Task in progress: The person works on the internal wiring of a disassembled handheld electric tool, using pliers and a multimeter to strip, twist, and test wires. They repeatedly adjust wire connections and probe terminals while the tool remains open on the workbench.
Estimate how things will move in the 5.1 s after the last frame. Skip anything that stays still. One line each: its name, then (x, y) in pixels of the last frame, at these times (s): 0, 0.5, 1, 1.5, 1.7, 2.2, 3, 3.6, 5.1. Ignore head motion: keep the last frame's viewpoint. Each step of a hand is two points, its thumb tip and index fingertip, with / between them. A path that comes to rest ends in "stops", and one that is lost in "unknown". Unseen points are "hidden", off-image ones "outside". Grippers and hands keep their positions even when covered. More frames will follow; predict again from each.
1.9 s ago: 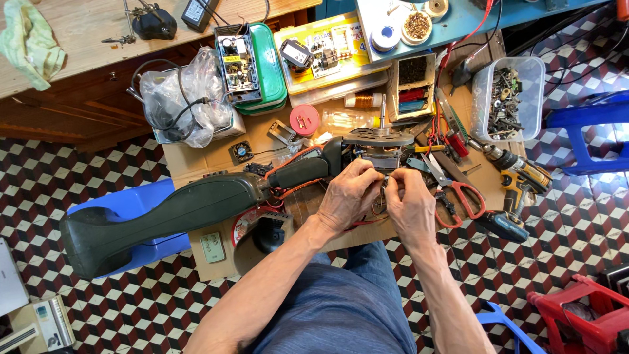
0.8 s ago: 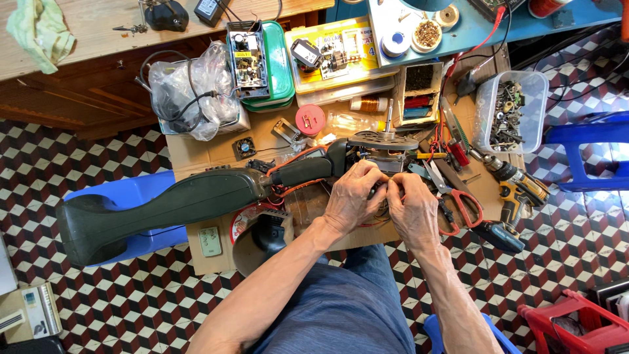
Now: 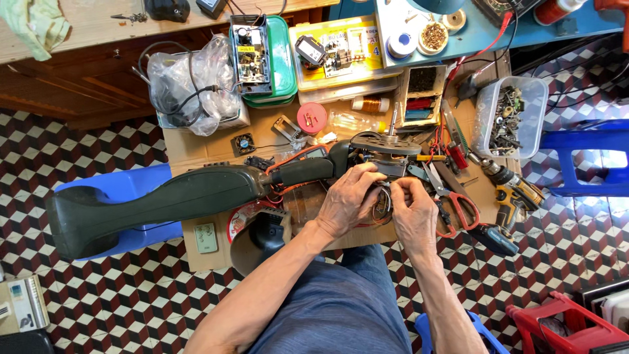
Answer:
bundle of motor wires with black capacitor: (383, 197) (380, 198) (378, 192) (378, 189) (378, 191) (380, 188) stops
left hand: (379, 191)/(380, 176) (379, 186)/(376, 178) (359, 184)/(360, 175) (371, 187)/(370, 181) (371, 188)/(372, 182) (374, 188)/(374, 184) (379, 184)/(373, 182) (376, 179)/(372, 183) (368, 176)/(367, 187)
right hand: (395, 184)/(396, 184) (390, 185)/(392, 184) (394, 184)/(392, 186) (394, 183)/(390, 185) (391, 186)/(392, 185) (393, 184)/(395, 185) (392, 184)/(396, 183) (392, 183)/(394, 182) (463, 173)/(457, 172)

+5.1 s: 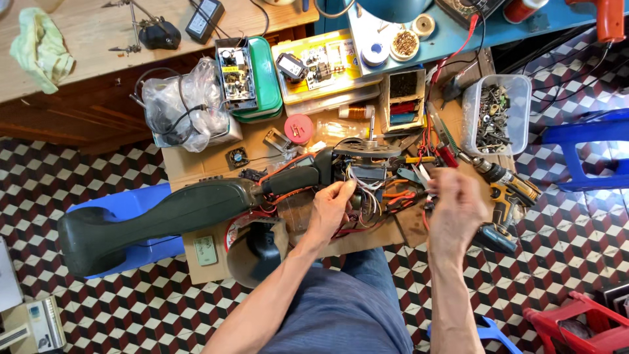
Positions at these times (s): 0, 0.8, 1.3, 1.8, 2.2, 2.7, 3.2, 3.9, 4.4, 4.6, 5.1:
bundle of motor wires with black capacitor: (366, 191) (358, 192) (357, 188) (365, 195) (366, 198) (361, 198) (356, 205) (357, 206) (373, 193) (370, 187) (372, 192)
left hand: (354, 184)/(355, 195) (358, 191)/(357, 187) (360, 188)/(356, 189) (351, 178)/(351, 181) (354, 176)/(350, 182) (349, 174)/(345, 177) (324, 194)/(324, 194) (357, 238)/(345, 220) (363, 199)/(358, 192) (361, 185)/(357, 179) (369, 189)/(367, 181)
right hand: (441, 175)/(436, 174) (370, 189)/(376, 187) (367, 188)/(375, 185) (377, 188)/(380, 186) (387, 194)/(390, 192) (367, 208)/(372, 203) (391, 213)/(385, 210) (365, 219)/(367, 212) (407, 191)/(405, 186) (383, 179)/(380, 174) (378, 183)/(377, 175)

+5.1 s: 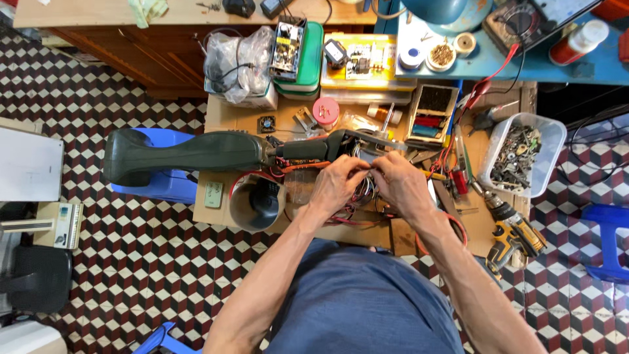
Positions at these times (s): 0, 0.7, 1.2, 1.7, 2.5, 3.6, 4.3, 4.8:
dark green fan column with exposed motor: (248, 150) (247, 149) (240, 153) (240, 153) (240, 153) (240, 153) (235, 145) (248, 142)
bundle of motor wires with black capacitor: (366, 179) (369, 177) (358, 185) (363, 202) (369, 187) (366, 189) (359, 180) (368, 175)
left hand: (363, 174)/(364, 167) (370, 175)/(366, 168) (327, 193)/(329, 183) (342, 207)/(331, 193) (389, 216)/(368, 194) (382, 223)/(364, 196) (363, 198)/(348, 170) (358, 185)/(350, 159)
right hand: (373, 172)/(375, 164) (382, 168)/(387, 169) (355, 221)/(353, 218) (374, 205)/(372, 208) (385, 188)/(383, 195) (377, 181)/(376, 183) (375, 164)/(369, 173) (375, 202)/(373, 201)

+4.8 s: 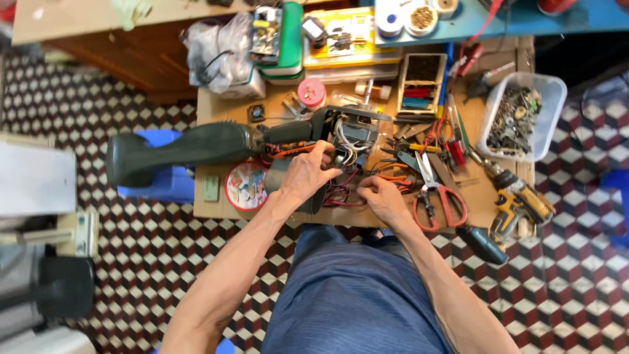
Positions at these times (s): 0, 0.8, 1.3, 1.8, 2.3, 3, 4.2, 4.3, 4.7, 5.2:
dark green fan column with exposed motor: (234, 142) (231, 145) (233, 143) (237, 140) (235, 138) (217, 143) stops
left hand: (338, 173)/(329, 148) (340, 167)/(336, 145) (338, 160)/(331, 141) (337, 162)/(331, 142) (340, 161)/(332, 142) (343, 169)/(327, 162) (331, 174)/(328, 160) (331, 177)/(329, 162) (331, 167)/(332, 159) (330, 167)/(328, 155)
right hand: (359, 188)/(358, 188) (353, 176)/(352, 175) (355, 172)/(358, 170) (356, 174)/(370, 159) (358, 175)/(366, 161) (342, 165)/(358, 166) (362, 166)/(360, 164) (361, 167)/(360, 164) (352, 160)/(356, 155) (357, 151)/(361, 152)

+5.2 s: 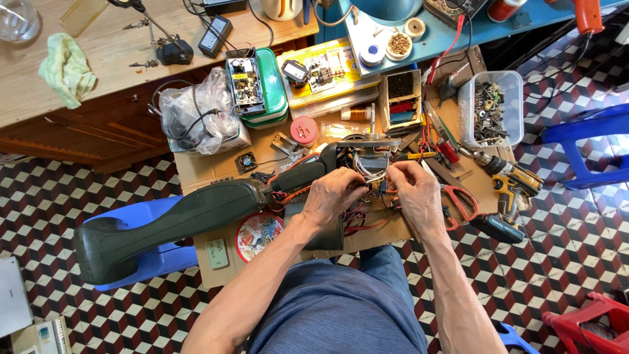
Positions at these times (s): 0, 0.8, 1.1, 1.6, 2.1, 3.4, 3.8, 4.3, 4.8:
dark green fan column with exposed motor: (241, 199) (241, 199) (241, 199) (241, 199) (223, 212) (136, 227) (127, 225) (145, 226) (185, 215)
gray plastic motor cover: (314, 226) (314, 226) (314, 226) (314, 226) (314, 226) (290, 241) (301, 233) (312, 236) (319, 227)
bundle of motor wires with black capacitor: (374, 180) (376, 182) (375, 181) (375, 181) (375, 181) (420, 205) (387, 189) (371, 164) (366, 160)
left hand: (366, 192)/(360, 181) (371, 174)/(373, 166) (290, 193)/(291, 182) (283, 222)/(281, 215) (183, 235)/(200, 230) (18, 334)/(42, 264) (22, 297)/(47, 254) (56, 271)/(86, 242) (117, 255)/(141, 238)
right hand: (388, 171)/(388, 170) (388, 166)/(392, 165) (387, 207)/(385, 217) (382, 223)/(384, 220) (392, 174)/(386, 165) (431, 181)/(426, 184) (399, 163)/(401, 199) (374, 140)/(394, 179) (315, 120)/(341, 151)

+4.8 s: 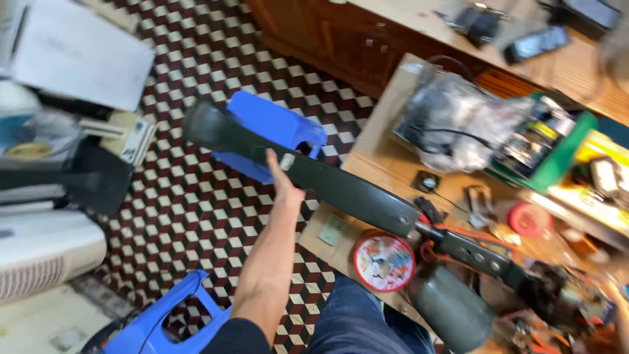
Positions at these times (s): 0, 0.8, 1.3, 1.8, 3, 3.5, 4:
dark green fan column with exposed motor: (378, 207) (385, 204) (410, 235) (406, 233) (417, 228) (425, 232) (430, 236)
bundle of motor wires with black capacitor: (578, 317) (578, 303) (577, 297) (575, 291) (579, 295) stops
left hand: (266, 150)/(290, 148) (335, 180)/(332, 175) (401, 220)/(399, 208) (396, 213)/(394, 207) (422, 216)/(418, 205) (419, 213)/(408, 209) (425, 215)/(411, 213)
right hand: (561, 219)/(541, 261) (611, 286)/(573, 327) (620, 296)/(578, 328) (620, 298)/(573, 316) outside outside outside

